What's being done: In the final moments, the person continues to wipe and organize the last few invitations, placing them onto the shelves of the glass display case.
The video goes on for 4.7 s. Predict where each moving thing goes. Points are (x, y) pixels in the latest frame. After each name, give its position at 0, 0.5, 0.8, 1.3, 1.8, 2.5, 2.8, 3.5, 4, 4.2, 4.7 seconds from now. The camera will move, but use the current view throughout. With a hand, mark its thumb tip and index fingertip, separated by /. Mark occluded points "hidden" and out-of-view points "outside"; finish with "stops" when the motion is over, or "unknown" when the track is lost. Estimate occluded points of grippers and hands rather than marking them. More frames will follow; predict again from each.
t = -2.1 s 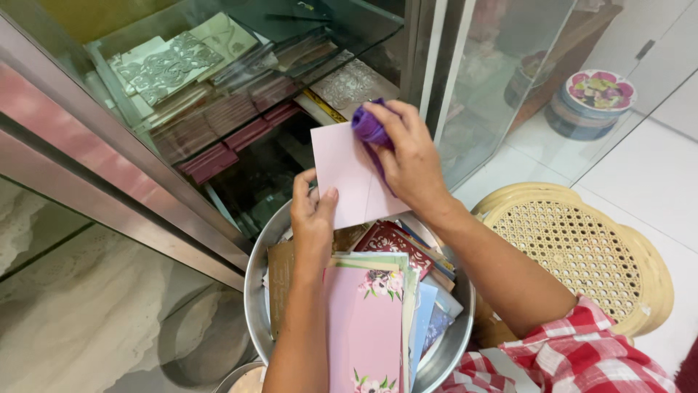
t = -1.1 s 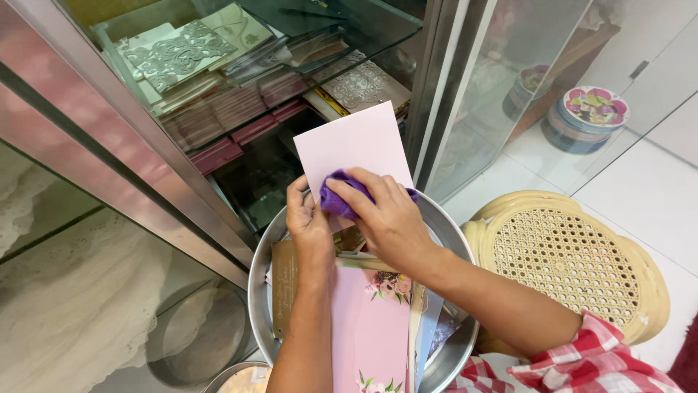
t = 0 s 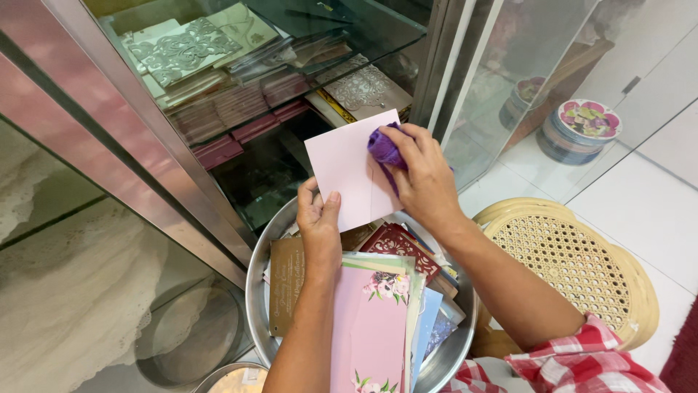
rolled purple cloth: (387, 148) (328, 164) (363, 131) (343, 197) (370, 174) (411, 157) (424, 201) (397, 168) (394, 151) (392, 147) (390, 142)
plain pale pink envelope: (357, 170) (379, 167) (354, 180) (353, 168) (345, 174) (346, 172) (365, 171) (373, 112) (359, 89) (365, 84) (365, 82)
left hand: (331, 193)/(325, 178) (339, 198)/(329, 177) (335, 197)/(328, 180) (327, 196)/(319, 179) (326, 197)/(317, 182) (320, 195)/(309, 181) (327, 191)/(316, 176) (349, 142)/(336, 136) (337, 111)/(324, 109) (335, 106)/(327, 106) (338, 104)/(320, 96)
right hand: (390, 163)/(383, 130) (333, 179)/(314, 147) (365, 144)/(358, 111) (348, 215)/(333, 183) (373, 189)/(362, 158) (409, 157)/(408, 117) (396, 172)/(391, 153) (382, 128)/(383, 128) (383, 127)/(386, 123) (382, 124)/(384, 119) (379, 119)/(384, 112)

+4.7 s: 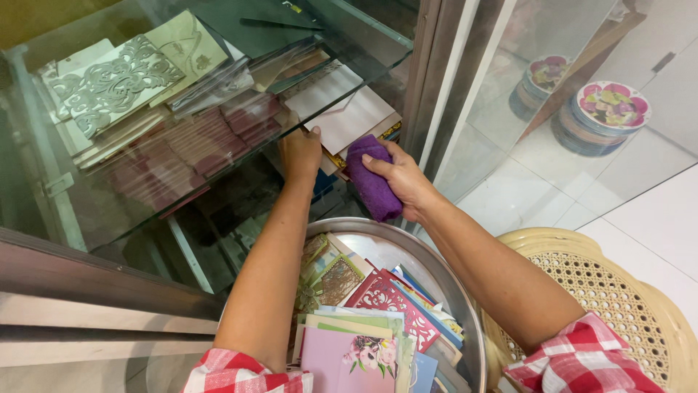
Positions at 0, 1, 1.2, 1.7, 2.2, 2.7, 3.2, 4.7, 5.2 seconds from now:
rolled purple cloth: (373, 180) (386, 277) (387, 306) (376, 355) (372, 356) (374, 347) (393, 344) (360, 333) (337, 390)
plain pale pink envelope: (338, 107) (327, 197) stops
pink floral envelope: (348, 366) (348, 366) (348, 366) (348, 366) (343, 392) outside (335, 369) (365, 378) (347, 321)
left hand: (314, 125)/(293, 115) (303, 291)/(312, 263) (293, 343)/(298, 314) (294, 382)/(292, 350) outside outside outside/(280, 389) outside/(324, 360) (298, 365)/(300, 328)
right hand: (357, 157)/(365, 141) (372, 261)/(372, 224) (371, 292)/(369, 251) (353, 352)/(351, 299) (353, 353)/(350, 304) (362, 338)/(360, 295) (378, 337)/(378, 292) (362, 347)/(346, 315) outside/(313, 376)

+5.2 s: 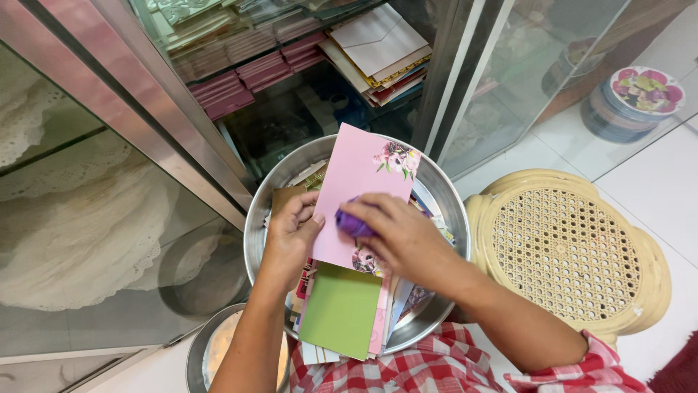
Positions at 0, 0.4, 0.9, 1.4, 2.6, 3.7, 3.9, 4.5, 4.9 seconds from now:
rolled purple cloth: (356, 222) (410, 137) (424, 114) (406, 97) (413, 133) (365, 224) (365, 224) (364, 224) (347, 225)
pink floral envelope: (365, 199) (357, 150) (359, 57) (377, 29) (358, 50) stops
green envelope: (341, 309) (341, 309) (341, 309) (341, 309) (341, 309) (341, 309) (319, 270) (326, 277) (327, 284)
left hand: (323, 219)/(328, 194) (319, 169)/(320, 150) (338, 82)/(328, 78) (369, 57)/(354, 57) (339, 155)/(347, 144) (314, 293)/(310, 269) (317, 305)/(309, 277) (318, 310)/(304, 264) (321, 305)/(321, 264)
right hand: (360, 237)/(340, 205) (404, 138)/(402, 99) (413, 92)/(421, 74) (398, 73)/(406, 59) (407, 115)/(410, 90) (359, 217)/(359, 184) (359, 217)/(359, 185) (358, 219)/(359, 184) (352, 242)/(340, 208)

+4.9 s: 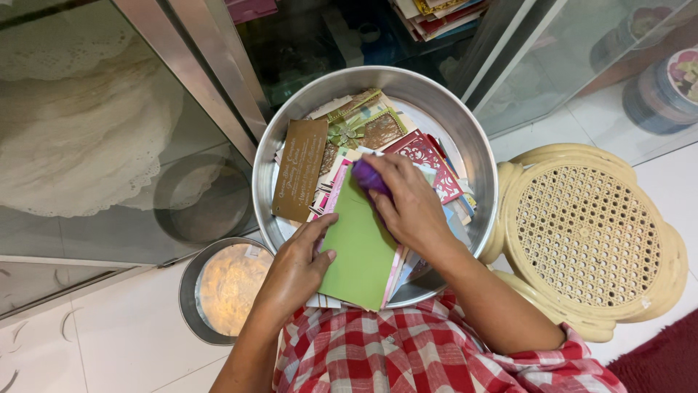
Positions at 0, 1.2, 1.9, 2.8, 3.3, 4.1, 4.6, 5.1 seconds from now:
rolled purple cloth: (372, 177) (368, 173) (426, 72) (435, 58) (441, 51) (463, 53) (458, 107) (400, 181)
green envelope: (358, 240) (359, 173) (314, 10) (357, 25) (360, 17) outside (373, 26) (373, 26)
left hand: (331, 256)/(336, 215) (307, 211)/(306, 170) (293, 64)/(292, 29) (346, 43)/(338, 26) (355, 53)/(337, 40) (361, 36)/(339, 15) (340, 155)/(343, 146) (314, 218)/(313, 206)
right hand: (373, 196)/(367, 157) (374, 194)/(355, 149) (418, 76)/(417, 22) (434, 55)/(429, 21) (442, 50)/(437, 11) (462, 54)/(461, 4) (451, 105)/(449, 60) (396, 181)/(386, 145)

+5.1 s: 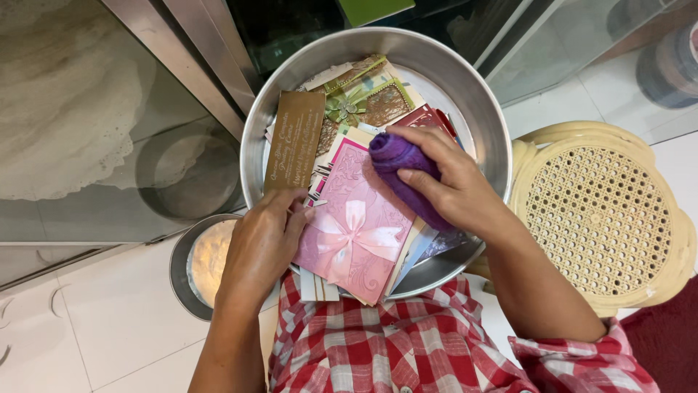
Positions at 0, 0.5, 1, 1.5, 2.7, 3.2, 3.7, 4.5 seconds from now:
rolled purple cloth: (406, 172) (399, 175) (389, 170) (390, 170) (408, 128) (438, 127) (449, 138) (446, 120)
pink invitation with ribbon bow: (356, 224) (356, 224) (356, 221) (359, 222) (374, 188) (372, 176) (371, 163) (339, 30)
left hand: (308, 210)/(306, 195) (318, 243)/(307, 204) (310, 237)/(304, 196) (319, 238)/(324, 214) (320, 205)/(330, 185) (315, 199)/(325, 178) (313, 191)/(319, 168) (288, 69)/(286, 45)
right hand: (402, 173)/(391, 130) (396, 174)/(388, 134) (389, 189)/(383, 152) (392, 188)/(387, 152) (412, 147)/(402, 102) (444, 146)/(432, 102) (454, 160)/(445, 116) (441, 134)/(432, 89)

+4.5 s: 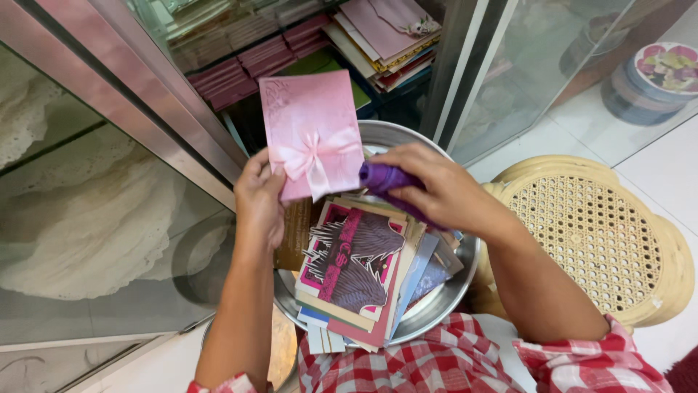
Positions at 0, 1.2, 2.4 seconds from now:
rolled purple cloth: (390, 183) (389, 109) (418, 103)
pink invitation with ribbon bow: (312, 134) (324, 82) (325, 77)
left hand: (279, 167)/(277, 150) (323, 101)/(305, 100) (329, 138)/(323, 109)
right hand: (390, 193)/(374, 164) (383, 106)/(376, 82) (412, 102)/(400, 66)

